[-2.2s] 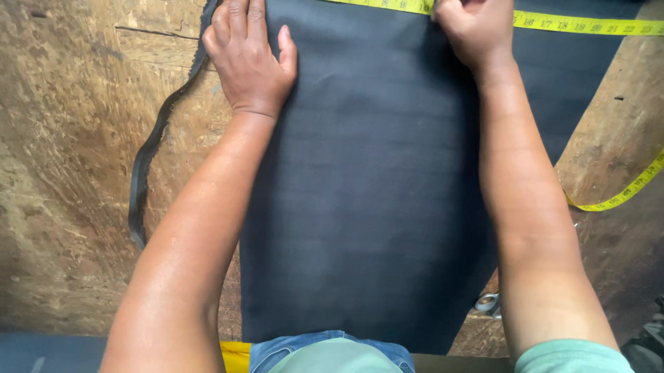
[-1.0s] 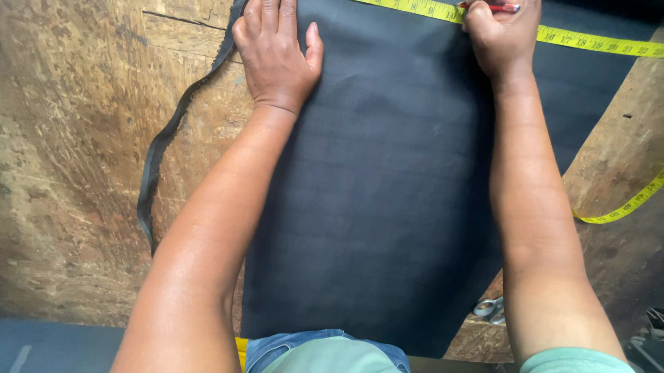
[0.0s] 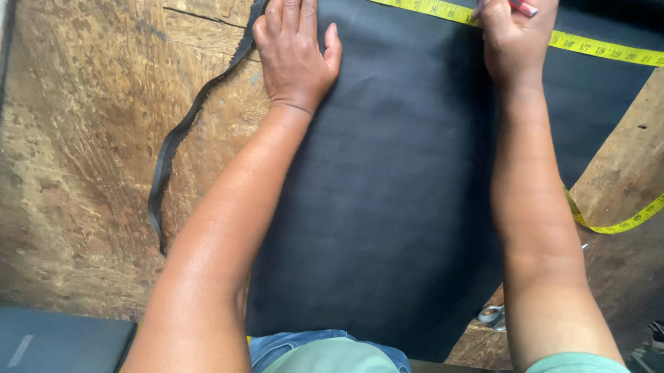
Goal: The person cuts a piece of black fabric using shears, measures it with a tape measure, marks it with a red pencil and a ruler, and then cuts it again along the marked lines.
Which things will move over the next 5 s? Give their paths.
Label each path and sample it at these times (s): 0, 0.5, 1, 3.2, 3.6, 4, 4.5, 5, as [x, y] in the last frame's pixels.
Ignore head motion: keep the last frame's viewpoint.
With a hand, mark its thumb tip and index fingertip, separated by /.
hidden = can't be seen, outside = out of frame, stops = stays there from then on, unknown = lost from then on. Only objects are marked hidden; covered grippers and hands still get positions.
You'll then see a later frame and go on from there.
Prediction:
yellow tape measure: [598, 49] [578, 46] [580, 44] [605, 57] [663, 80] outside [654, 207] [625, 193]
red pencil: [517, 6] hidden hidden hidden [492, 169] [470, 319] [498, 322] [529, 348]
left hand: [335, 30]/outside [334, 30]/[315, 20] [335, 29]/[317, 18] [336, 29]/[318, 20] [346, 33]/[334, 9] [347, 77]/[342, 76] [437, 368]/[440, 351] [261, 323]/[255, 311]

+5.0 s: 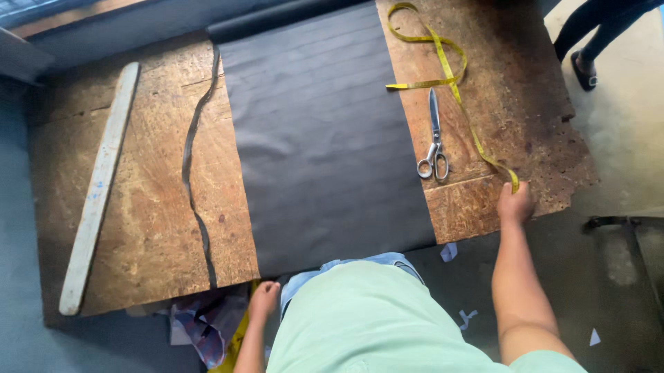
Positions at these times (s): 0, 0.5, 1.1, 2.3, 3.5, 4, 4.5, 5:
red pencil: [449, 162] [500, 180] [361, 297] [387, 329] [445, 314] hidden hidden hidden
long white wooden ruler: [101, 186] [101, 186] [101, 186] [116, 177] [326, 157] [326, 128] [341, 131] [355, 194]
left hand: [280, 280]/[277, 281] [270, 307]/[272, 307] [156, 300]/[162, 304] [127, 267]/[103, 268] [350, 239]/[323, 237] [355, 211]/[328, 203] [372, 208]/[342, 198] [358, 204]/[342, 183]
right hand: [510, 181]/[516, 185] [472, 187]/[485, 177] [353, 302]/[357, 292] [386, 335]/[385, 339] [446, 306]/[443, 307] [376, 281]/[374, 282] [372, 260]/[368, 266] [372, 262]/[370, 273]

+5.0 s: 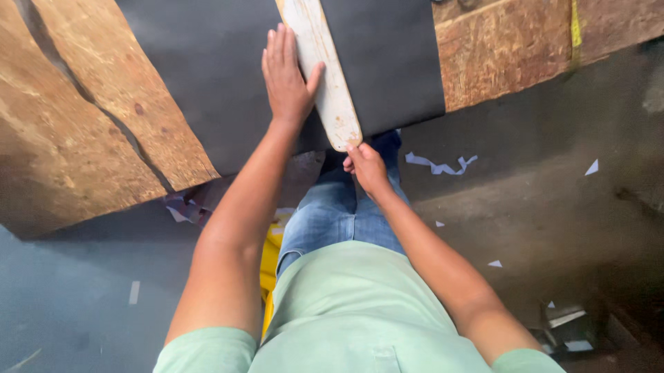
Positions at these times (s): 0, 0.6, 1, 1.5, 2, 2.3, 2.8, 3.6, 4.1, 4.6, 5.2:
long white wooden ruler: [314, 47] [332, 77] [336, 78] [308, 7] outside outside outside outside outside outside outside
left hand: [321, 63]/[289, 30] [320, 64]/[290, 36] [320, 64]/[291, 38] [315, 27]/outside [312, 23]/outside [311, 24]/outside [312, 25]/outside [317, 24]/outside [313, 3]/outside outside outside
right hand: [349, 145]/[347, 159] [351, 149]/[350, 163] [354, 145]/[351, 161] [353, 147]/[352, 159] [353, 149]/[352, 159] [353, 149]/[351, 156] [353, 149]/[351, 155] [353, 149]/[353, 153] [355, 147]/[357, 156] [382, 146]/[375, 150] outside

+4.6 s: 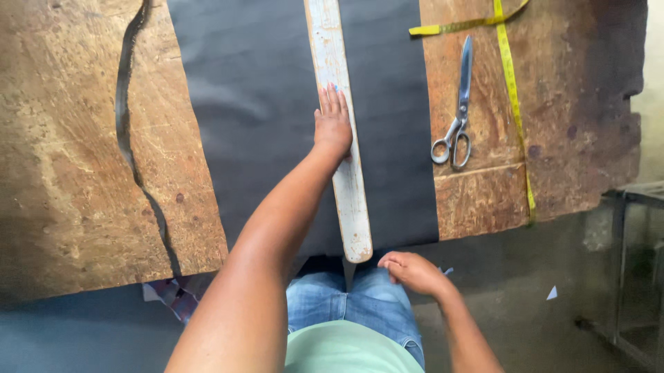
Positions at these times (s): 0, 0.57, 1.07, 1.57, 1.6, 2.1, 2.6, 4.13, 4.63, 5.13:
long white wooden ruler: [333, 88] [332, 87] [334, 72] [335, 88] [335, 89] [336, 102] [333, 99] [301, 197] [302, 198] [296, 178]
left hand: [343, 122]/[343, 92] [335, 129]/[339, 102] [337, 125]/[344, 98] [338, 124]/[342, 98] [338, 125]/[342, 99] [329, 125]/[341, 93] [345, 164]/[338, 92] unknown
right hand: [387, 262]/[380, 263] outside unknown

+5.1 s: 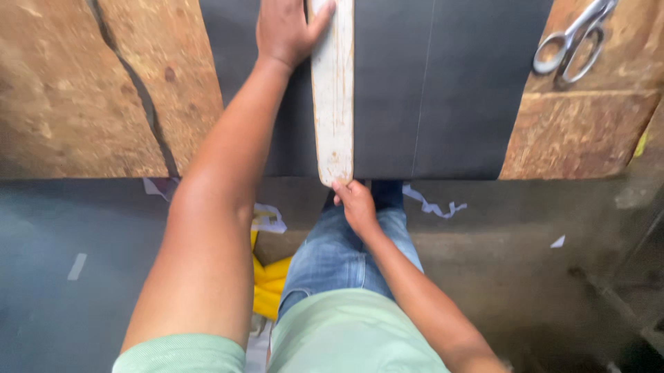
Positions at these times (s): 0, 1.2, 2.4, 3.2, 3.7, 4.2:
long white wooden ruler: [333, 67] [331, 8] outside outside outside outside
left hand: [330, 4]/outside [331, 1]/outside outside outside outside outside
right hand: [335, 183]/[336, 199] [334, 180]/[332, 186] [336, 181]/[337, 191] outside unknown

